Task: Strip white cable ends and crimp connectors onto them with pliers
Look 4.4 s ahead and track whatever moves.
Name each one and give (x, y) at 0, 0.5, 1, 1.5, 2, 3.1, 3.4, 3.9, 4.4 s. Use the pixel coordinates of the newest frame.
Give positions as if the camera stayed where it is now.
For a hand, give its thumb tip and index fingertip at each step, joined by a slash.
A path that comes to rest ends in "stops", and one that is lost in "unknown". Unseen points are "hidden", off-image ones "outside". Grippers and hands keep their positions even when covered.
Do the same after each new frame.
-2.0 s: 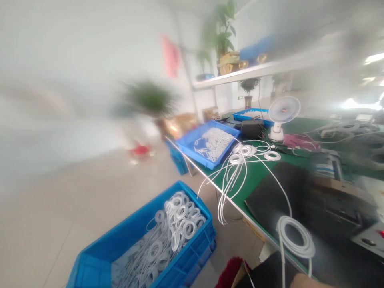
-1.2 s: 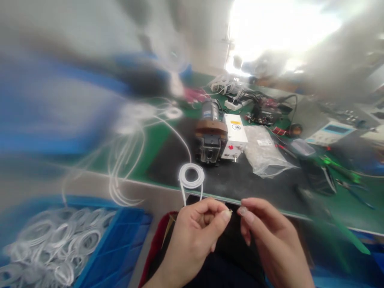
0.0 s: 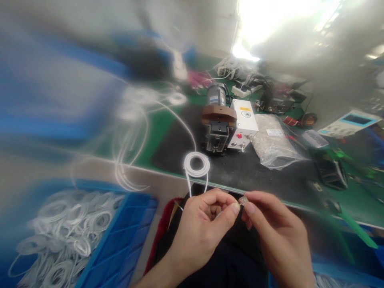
left hand: (240, 204)/(239, 215) (239, 205)/(238, 216) (240, 208)/(238, 217) (238, 208)/(238, 219) (239, 211)/(239, 221) (237, 212)/(237, 221) (236, 217)/(240, 219) (231, 208)/(234, 214) (232, 208)/(235, 214)
right hand: (245, 204)/(245, 198) (243, 209)/(241, 204) (243, 214)/(242, 210) (242, 211)/(240, 209) (243, 214)/(241, 212) (243, 214)/(241, 211) (244, 214)/(242, 210) (243, 210)/(242, 204) (240, 210)/(241, 203)

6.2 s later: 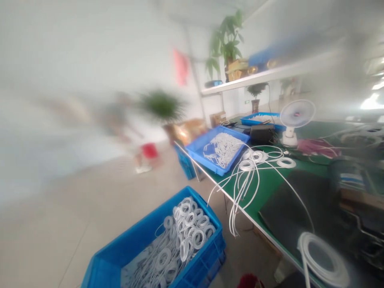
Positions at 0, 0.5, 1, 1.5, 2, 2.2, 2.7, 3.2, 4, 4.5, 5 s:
coiled white cable: hidden hidden (334, 253) (349, 257) (348, 257) (345, 256) (343, 255) (343, 255) (342, 255) (341, 254) (336, 252)

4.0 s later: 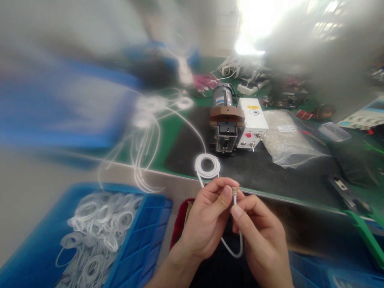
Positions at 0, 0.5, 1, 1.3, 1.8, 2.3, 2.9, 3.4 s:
small clear plastic connector: (235, 191) (235, 193) (234, 168) (224, 155) (224, 153) stops
left hand: (233, 185)/(237, 189) (233, 186)/(237, 189) (215, 181)/(214, 174) (212, 177)/(212, 172) stops
right hand: (235, 210)/(236, 226) (236, 208)/(237, 225) (232, 181)/(234, 194) (222, 163)/(223, 171) (223, 160)/(223, 167) (222, 156)/(223, 164) (223, 154)/(223, 161) (222, 161)/(223, 168)

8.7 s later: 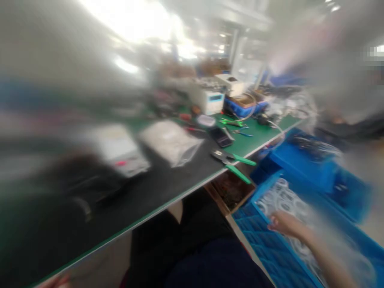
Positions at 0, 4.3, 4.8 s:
coiled white cable: hidden (7, 253) (35, 244)

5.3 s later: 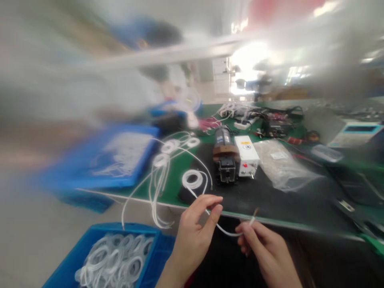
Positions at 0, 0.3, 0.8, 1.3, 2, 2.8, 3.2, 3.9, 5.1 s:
left hand: (218, 207)/(222, 201) (241, 232)/(243, 223) (239, 228)/(240, 225) (237, 228)/(237, 227) (236, 226)/(237, 226) (235, 225)/(237, 229) (243, 235)/(247, 234) (245, 238)/(248, 237) (243, 238)/(247, 238)
right hand: (243, 229)/(236, 242) (241, 232)/(239, 251) (238, 237)/(236, 254) (237, 236)/(237, 258) (237, 236)/(236, 256) (235, 237)/(228, 247) (238, 240)/(229, 241) (245, 229)/(245, 233) (244, 228)/(245, 234)

